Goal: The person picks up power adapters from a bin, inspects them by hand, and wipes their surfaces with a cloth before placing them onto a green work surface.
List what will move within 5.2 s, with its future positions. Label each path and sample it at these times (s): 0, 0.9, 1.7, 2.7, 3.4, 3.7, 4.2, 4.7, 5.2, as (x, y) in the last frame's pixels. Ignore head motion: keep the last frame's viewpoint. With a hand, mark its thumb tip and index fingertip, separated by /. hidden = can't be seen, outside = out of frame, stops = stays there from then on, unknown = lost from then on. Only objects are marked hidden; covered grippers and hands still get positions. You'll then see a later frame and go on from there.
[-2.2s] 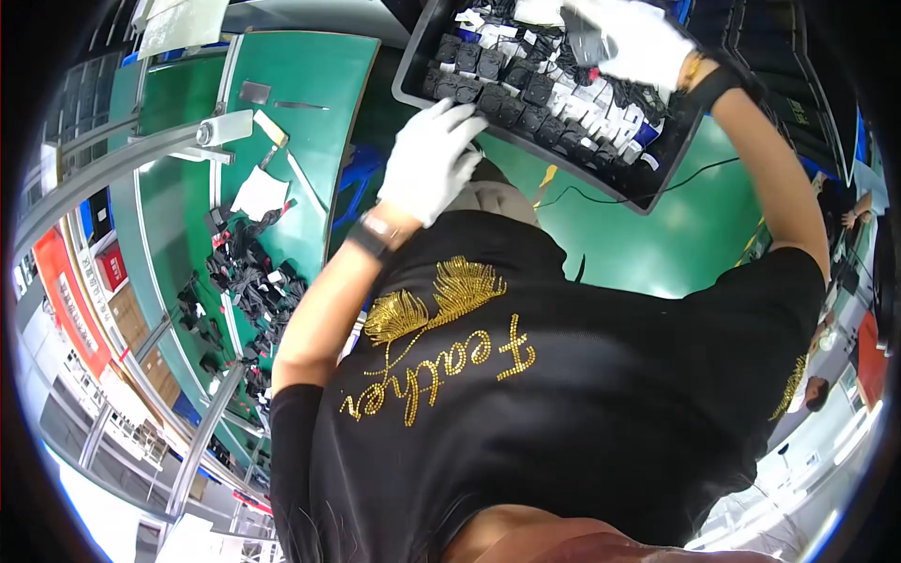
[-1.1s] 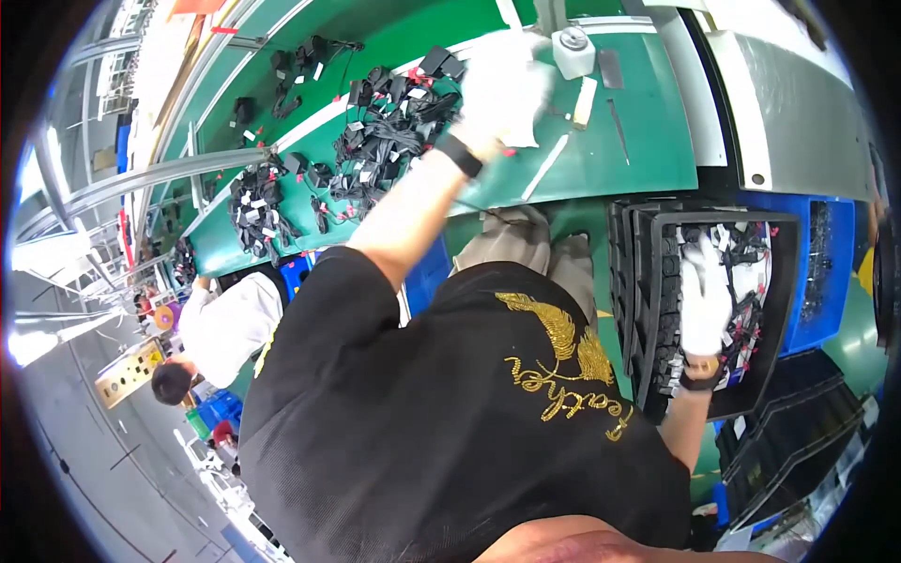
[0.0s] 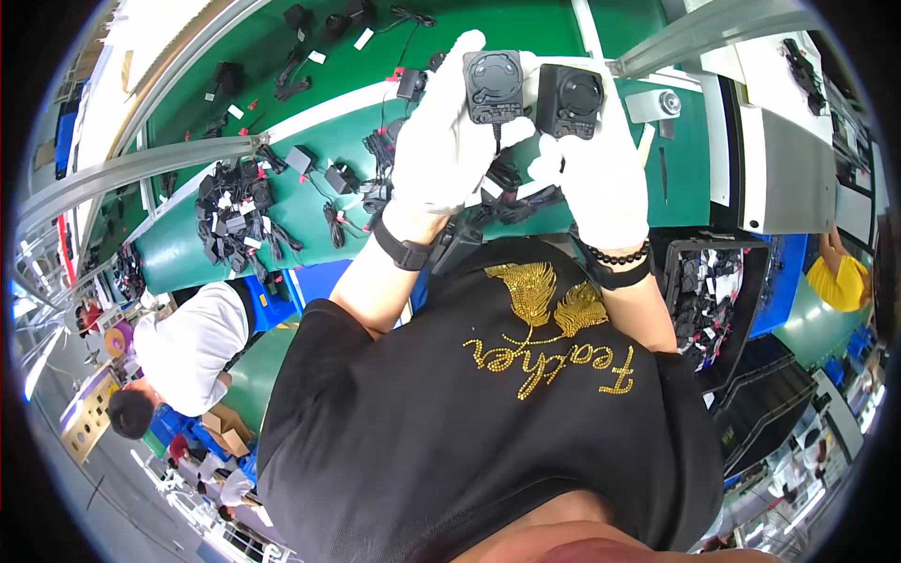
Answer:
white wiping cloth: (607, 164) (607, 164) (607, 164) (607, 164) (607, 164) (607, 164) (580, 117) (648, 94) (651, 91)
black power adapter: (494, 86) (559, 180) (554, 197) (617, 173) (561, 212) (545, 223) (478, 229) (503, 202) (508, 207)
black power adapter: (569, 101) (614, 179) (602, 208) (609, 191) (598, 210) (586, 218) (502, 198) (529, 164) (538, 167)
left hand: (497, 93)/(485, 44) (586, 224)/(559, 127) (595, 230)/(574, 172) (593, 241)/(611, 165) (617, 188)/(628, 156) (584, 196)/(608, 188) (500, 163)/(494, 169) (508, 149)/(525, 120) (532, 149)/(543, 123)
right hand: (560, 141)/(560, 98) (580, 215)/(638, 146) (585, 201)/(583, 171) (583, 203)/(619, 139) (618, 179)/(590, 149) (570, 228)/(564, 179) (572, 113)/(574, 106) (665, 90)/(674, 73) (653, 106)/(666, 85)

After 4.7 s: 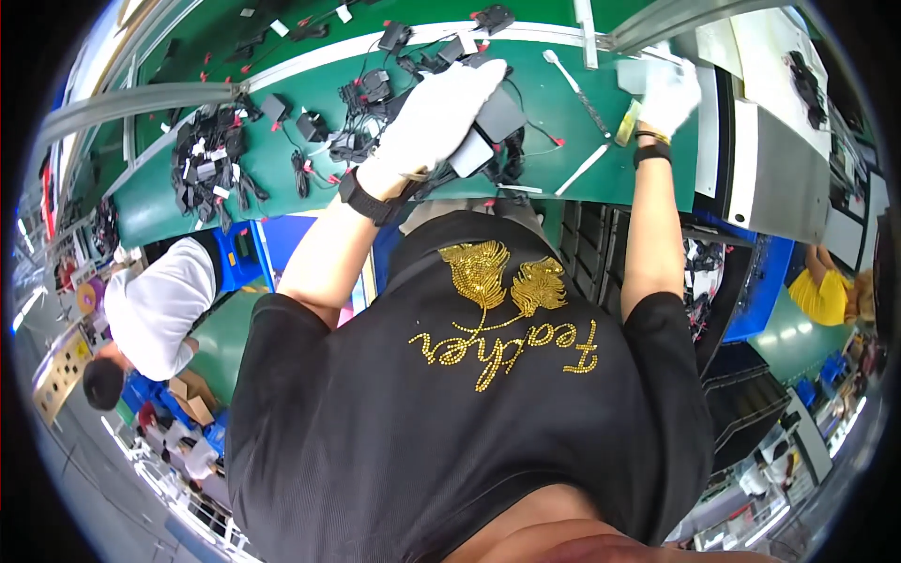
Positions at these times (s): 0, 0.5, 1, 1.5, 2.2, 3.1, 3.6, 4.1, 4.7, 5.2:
white wiping cloth: (638, 75) (642, 70) (536, 131) (527, 160) (566, 111) (566, 111) (566, 111) (566, 111) (566, 111) hidden
black power adapter: (469, 152) (472, 153) (486, 157) (507, 180) (558, 242) hidden hidden hidden hidden hidden
black power adapter: (500, 115) (507, 114) (516, 113) (534, 117) (587, 235) hidden hidden hidden hidden hidden
black power adapter: hidden hidden hidden hidden hidden hidden hidden outside outside (450, 46)
left hand: (478, 97)/(500, 71) (501, 95)/(516, 70) (507, 106)/(528, 75) (527, 122)/(546, 80) (575, 295)/(606, 190) (653, 289)/(666, 277) (588, 180)/(590, 159) (472, 2)/outside outside (411, 18)/(470, 22)
right hand: (655, 71)/(667, 56) (641, 82)/(656, 63) (547, 152)/(550, 139) (540, 164)/(539, 141) (542, 293)/(542, 152) (651, 358)/(654, 341) (646, 348)/(654, 327) (578, 41)/(586, 23) outside (573, 22)/(523, 17)

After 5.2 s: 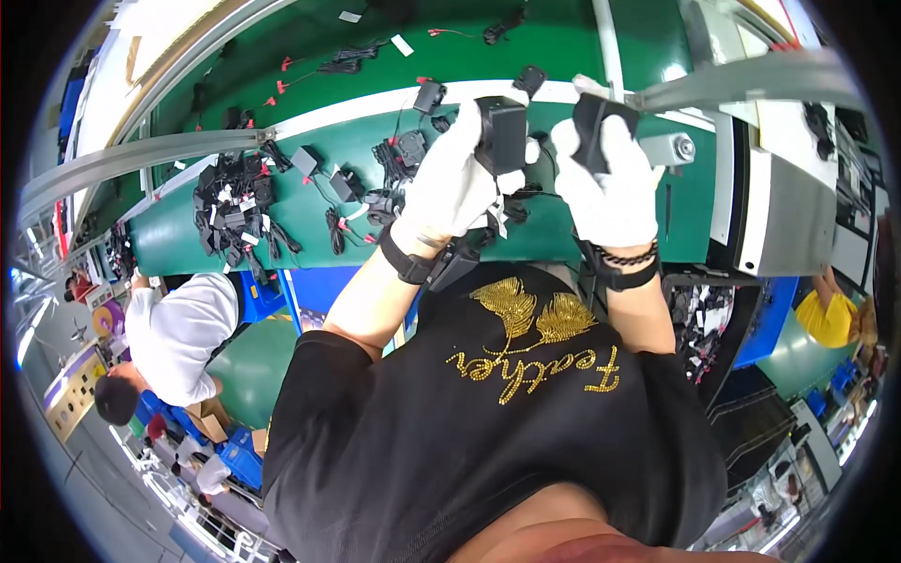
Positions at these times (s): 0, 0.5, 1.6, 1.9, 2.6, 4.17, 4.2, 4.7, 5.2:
white wiping cloth: hidden hidden (551, 213) (564, 192) (640, 243) (658, 187) (641, 180) (568, 211) (591, 177)
black power adapter: (501, 134) (536, 225) (518, 217) (550, 234) (555, 243) (525, 214) (526, 214) (518, 213) (482, 183)
black power adapter: (602, 132) (592, 207) (544, 263) (572, 268) (592, 267) (564, 249) (565, 248) (551, 195) (528, 182)
left hand: (464, 101)/(520, 105) (575, 257)/(544, 167) (560, 245)/(553, 202) (568, 268)/(558, 222) (578, 283)/(569, 234) (562, 244)/(553, 210) (561, 240)/(554, 208) (523, 193)/(541, 186) (513, 181)/(511, 168)
right hand: (623, 117)/(571, 100) (564, 232)/(618, 179) (543, 226)/(534, 194) (559, 208)/(547, 181) (664, 258)/(646, 239) (633, 235)/(648, 193) (633, 244)/(634, 208) (577, 259)/(588, 222) (581, 190)/(599, 163)

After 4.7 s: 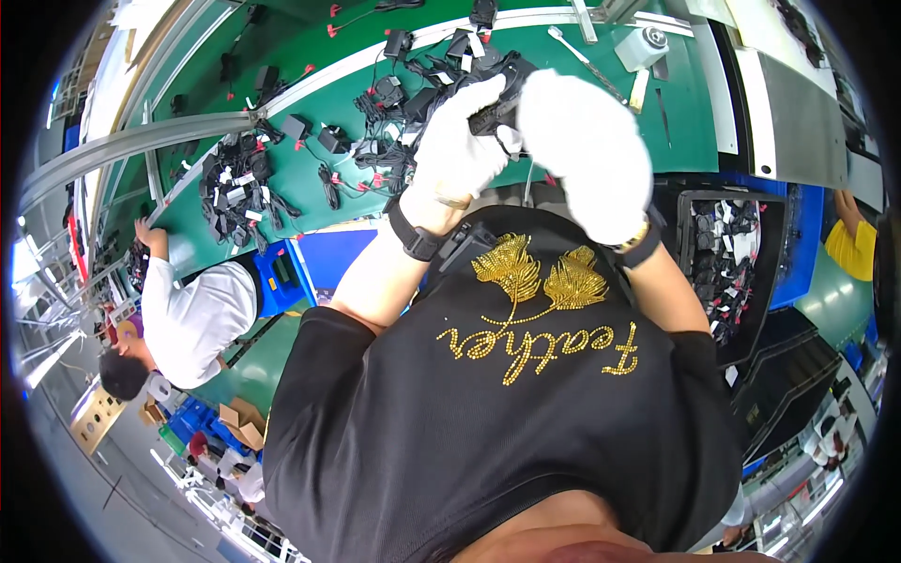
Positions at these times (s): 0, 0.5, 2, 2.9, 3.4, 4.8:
white wiping cloth: (545, 106) (571, 86) hidden (571, 85) (571, 85) hidden
black power adapter: (486, 106) (446, 88) (769, 72) hidden hidden hidden
black power adapter: (515, 82) (492, 79) (782, 98) hidden hidden hidden
left hand: (484, 83)/(504, 77) (475, 79)/(473, 70) (404, 15)/(398, 13) (388, 45)/(368, 45) (434, 67)/(411, 66) (425, 32)/outside
right hand: (560, 141)/(557, 95) (556, 87)/(568, 60) (812, 137)/(787, 111) (687, 355)/(687, 336) (687, 351)/(703, 326) (475, 51)/(488, 13)

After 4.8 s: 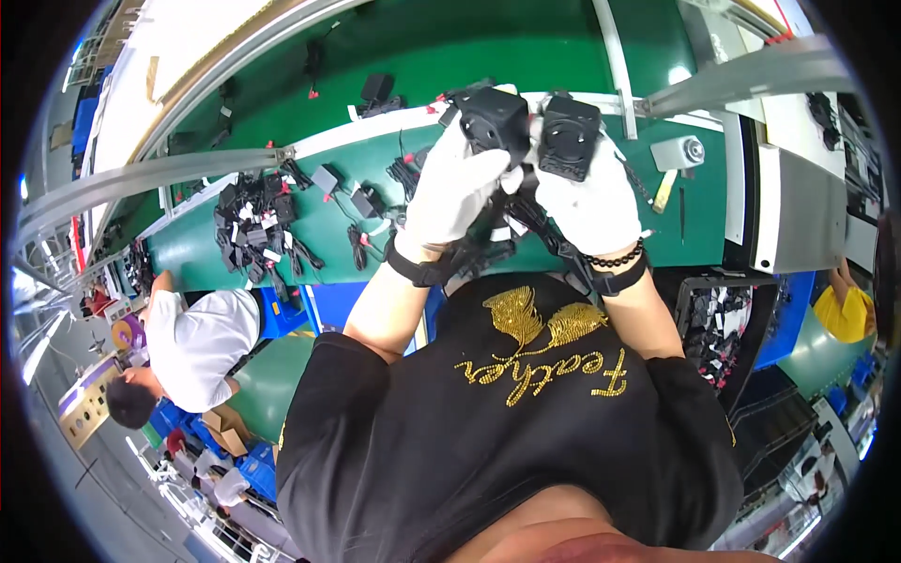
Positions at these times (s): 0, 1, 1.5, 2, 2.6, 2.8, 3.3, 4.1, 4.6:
white wiping cloth: hidden (618, 195) (611, 191) (570, 222) (629, 202) (609, 199) hidden hidden (606, 194)
black power adapter: (494, 124) (496, 218) (530, 234) (533, 233) (536, 232) (539, 219) (532, 225) (548, 185) (578, 158)
black power adapter: (569, 137) (535, 197) (572, 209) (577, 221) (581, 233) (581, 233) (614, 215) (562, 196) (631, 167)
black power adapter: hidden hidden hidden hidden hidden hidden hidden (470, 87) (482, 61)
left hand: (500, 154)/(507, 101) (537, 230)/(500, 191) (570, 236)/(547, 209) (572, 251)/(556, 211) (572, 261)/(553, 213) (571, 252)/(558, 205) (520, 182)/(551, 199) (560, 212)/(550, 164) (493, 76)/(486, 54)
right hand: (539, 175)/(553, 122) (608, 184)/(615, 151) (600, 216)/(606, 178) (559, 254)/(554, 219) (610, 227)/(607, 194) (611, 181)/(608, 165) (644, 185)/(613, 172) (528, 216)/(581, 146) (675, 168)/(610, 125)

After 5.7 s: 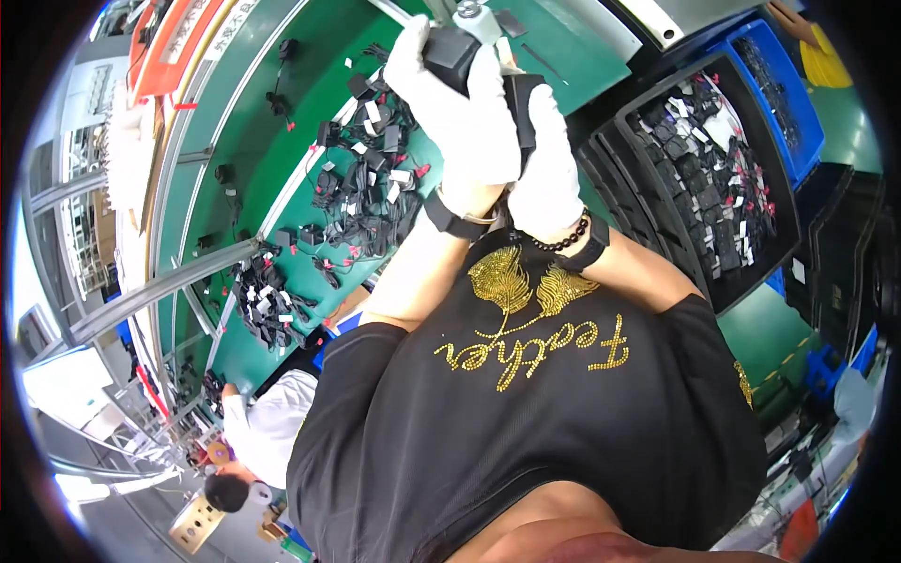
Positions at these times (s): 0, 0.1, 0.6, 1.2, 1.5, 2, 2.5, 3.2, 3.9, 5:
black power adapter: (510, 113) (521, 110) (668, 91) hidden hidden hidden hidden hidden hidden hidden
black power adapter: (528, 108) (546, 110) (695, 101) (699, 127) hidden hidden hidden hidden hidden hidden
black power adapter: (450, 56) (450, 35) (443, 59) (427, 170) (424, 200) (378, 147) (299, 145) (340, 148) (340, 149) (329, 181)
black power adapter: hidden hidden hidden hidden hidden hidden (356, 57) (400, 81) (393, 94) (345, 133)
left hand: (490, 53)/(416, 21) (491, 31)/(418, 2) (452, 40)/(417, 26) (417, 157)/(406, 133) (409, 199)/(411, 174) (357, 145)/(383, 124) (288, 149)/(318, 120) (314, 137)/(347, 117) (378, 141)/(347, 127) (375, 152)/(324, 146)
right hand: (549, 98)/(510, 75) (569, 105)/(533, 78) (657, 160)/(654, 102) (708, 127)/(687, 92) (681, 116)/(658, 101) (505, 60)/(488, 40) (359, 64)/(350, 47) (402, 101)/(390, 81) (388, 114)/(382, 69) (331, 159)/(320, 112)

